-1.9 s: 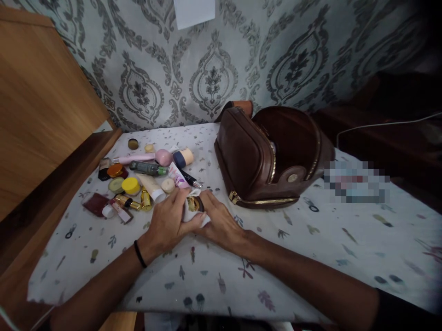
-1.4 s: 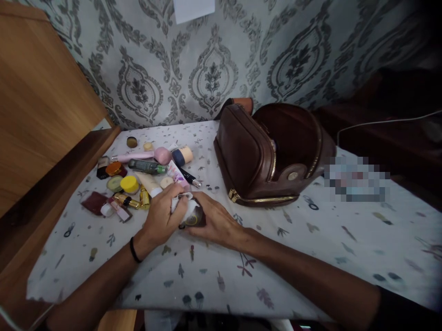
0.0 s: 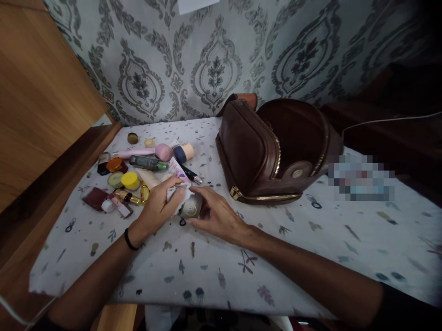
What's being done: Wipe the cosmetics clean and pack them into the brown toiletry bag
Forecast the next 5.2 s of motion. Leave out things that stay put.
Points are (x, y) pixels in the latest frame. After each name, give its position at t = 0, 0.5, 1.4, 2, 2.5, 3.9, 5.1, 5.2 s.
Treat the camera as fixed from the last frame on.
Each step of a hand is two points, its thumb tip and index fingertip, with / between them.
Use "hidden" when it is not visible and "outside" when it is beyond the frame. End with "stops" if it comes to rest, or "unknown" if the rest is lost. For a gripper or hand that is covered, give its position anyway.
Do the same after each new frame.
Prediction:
frosted jar with gold lid: (191, 205) (194, 207) (193, 209) (196, 199) (198, 200) (191, 195) (188, 211) (194, 206)
white wet wipe: (180, 193) (182, 195) (178, 194) (185, 201) (183, 201) (184, 203) (185, 195) (185, 194)
left hand: (185, 188)/(187, 190) (185, 190)/(186, 197) (184, 186)/(177, 198) (201, 211)/(193, 190) (200, 212)/(188, 194) (201, 206)/(193, 190) unknown
right hand: (186, 220)/(185, 189) (186, 221)/(186, 187) (190, 222)/(185, 190) (195, 211)/(191, 188) (187, 215)/(189, 188) (194, 197)/(191, 183) (194, 225)/(192, 197) (197, 214)/(195, 194)

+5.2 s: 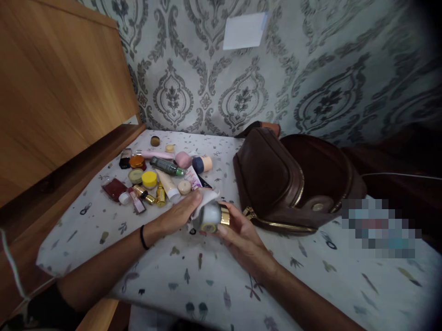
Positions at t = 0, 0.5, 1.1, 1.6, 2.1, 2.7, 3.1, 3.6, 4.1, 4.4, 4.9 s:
frosted jar with gold lid: (213, 216) (218, 226) (210, 212) (214, 211) (226, 215) (223, 205) (273, 211) (354, 165) (299, 174) (298, 182) (295, 180)
white wet wipe: (204, 202) (208, 235) (191, 203) (215, 246) (215, 240) (201, 221) (198, 224) (205, 226) (208, 228) stops
left hand: (202, 192)/(210, 198) (225, 244)/(229, 207) (213, 208)/(212, 197) (223, 236)/(231, 216) (223, 235)/(237, 210) (219, 218)/(215, 215) (213, 217)/(201, 232) (219, 222)/(203, 231) (221, 228)/(206, 234) (224, 227)/(210, 233) (225, 227)/(211, 232)
right hand: (218, 224)/(213, 205) (224, 213)/(212, 223) (214, 231)/(216, 201) (225, 209)/(218, 216) (231, 204)/(225, 215) (227, 225)/(231, 199) (270, 233)/(284, 191) (343, 178)/(334, 164) (304, 187)/(285, 175) (306, 184)/(287, 176) (298, 189)/(286, 182)

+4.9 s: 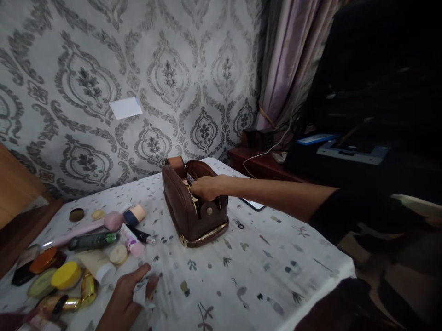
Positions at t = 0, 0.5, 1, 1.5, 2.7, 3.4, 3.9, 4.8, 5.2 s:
white wet wipe: (146, 290) (146, 288) (146, 286) (142, 291) (139, 287) outside outside outside (127, 273)
dark red bottle with white cap: (19, 324) (19, 324) (19, 324) (19, 324) (19, 324) (19, 324) outside outside (139, 289)
left hand: (155, 278)/(151, 292) (151, 283)/(153, 279) (154, 276)/(148, 292) (143, 274)/(139, 289) (137, 274)/(136, 279) (2, 303)/(20, 284) (3, 321)/outside outside (132, 272)/(134, 271)

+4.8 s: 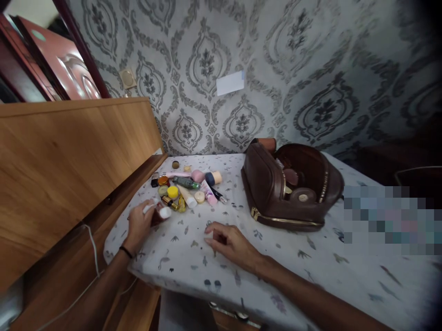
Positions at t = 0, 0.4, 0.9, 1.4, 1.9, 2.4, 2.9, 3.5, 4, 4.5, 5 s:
white wet wipe: (148, 208) (211, 208) (211, 206) (208, 200) (203, 199) (219, 213) (212, 209) (205, 212) (206, 209) (211, 210) (218, 211)
dark red bottle with white cap: (159, 215) (217, 222) (219, 216) (216, 209) (218, 208) (217, 224) (212, 226) (213, 211) (216, 207) (220, 201) (220, 220)
left hand: (154, 204)/(156, 212) (215, 209)/(215, 210) (217, 202)/(219, 200) (204, 189)/(217, 197) (213, 195)/(215, 198) (223, 214)/(229, 200) (217, 205)/(221, 226) (213, 192)/(221, 200) (202, 186)/(222, 196) unknown
right hand: (206, 240)/(206, 238) (218, 221)/(214, 216) (221, 215)/(218, 212) (226, 215)/(219, 201) (230, 204)/(230, 202) (222, 217)/(222, 210) (221, 222)/(214, 213) (222, 216)/(226, 209) (218, 217)/(218, 213) (221, 213)/(223, 208) (216, 226)/(219, 218)

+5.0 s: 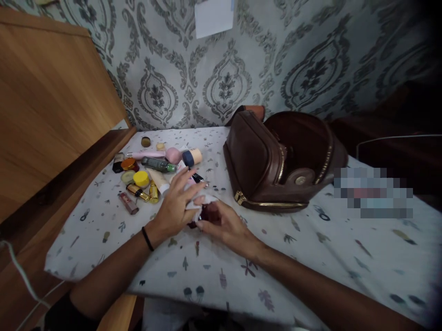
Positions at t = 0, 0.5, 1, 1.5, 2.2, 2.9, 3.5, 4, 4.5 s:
white wet wipe: (198, 202) (171, 191) (189, 205) (194, 199) (201, 204) (195, 201) (192, 207) (198, 208) (183, 196)
dark red bottle with white cap: (201, 214) (186, 213) (201, 198) (205, 192) (208, 205) (203, 210) (197, 218) (210, 206) (208, 205)
left hand: (203, 198)/(210, 187) (180, 180)/(186, 169) (204, 194)/(202, 187) (204, 201)/(204, 191) (208, 201)/(210, 202) (200, 192)/(203, 192) (206, 212)/(203, 215) (209, 247)/(212, 198) (195, 210)/(200, 182)
right hand: (195, 223)/(199, 210) (194, 226)/(190, 210) (200, 212)/(198, 199) (203, 204)/(198, 197) (210, 200)/(208, 199) (205, 205)/(208, 198) (206, 208)/(206, 202) (215, 192)/(219, 192) (218, 189)/(216, 185)

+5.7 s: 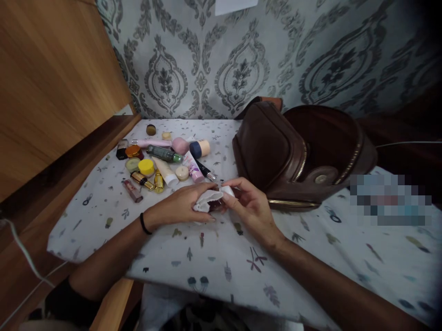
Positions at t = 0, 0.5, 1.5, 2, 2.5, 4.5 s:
white wet wipe: (207, 200) (203, 196) (199, 198) (215, 184) (207, 188) hidden
dark red bottle with white cap: (217, 200) (216, 196) (205, 214) (213, 203) (218, 194) (354, 145)
left hand: (215, 220)/(223, 188) (224, 210)/(217, 197) (206, 178)/(215, 182) (219, 233)/(227, 179) (223, 209)/(219, 192) unknown
right hand: (221, 194)/(223, 189) (222, 196)/(219, 185) (216, 201)/(214, 194) (224, 191)/(219, 188) (232, 182)/(229, 183) (346, 144)/(359, 154)

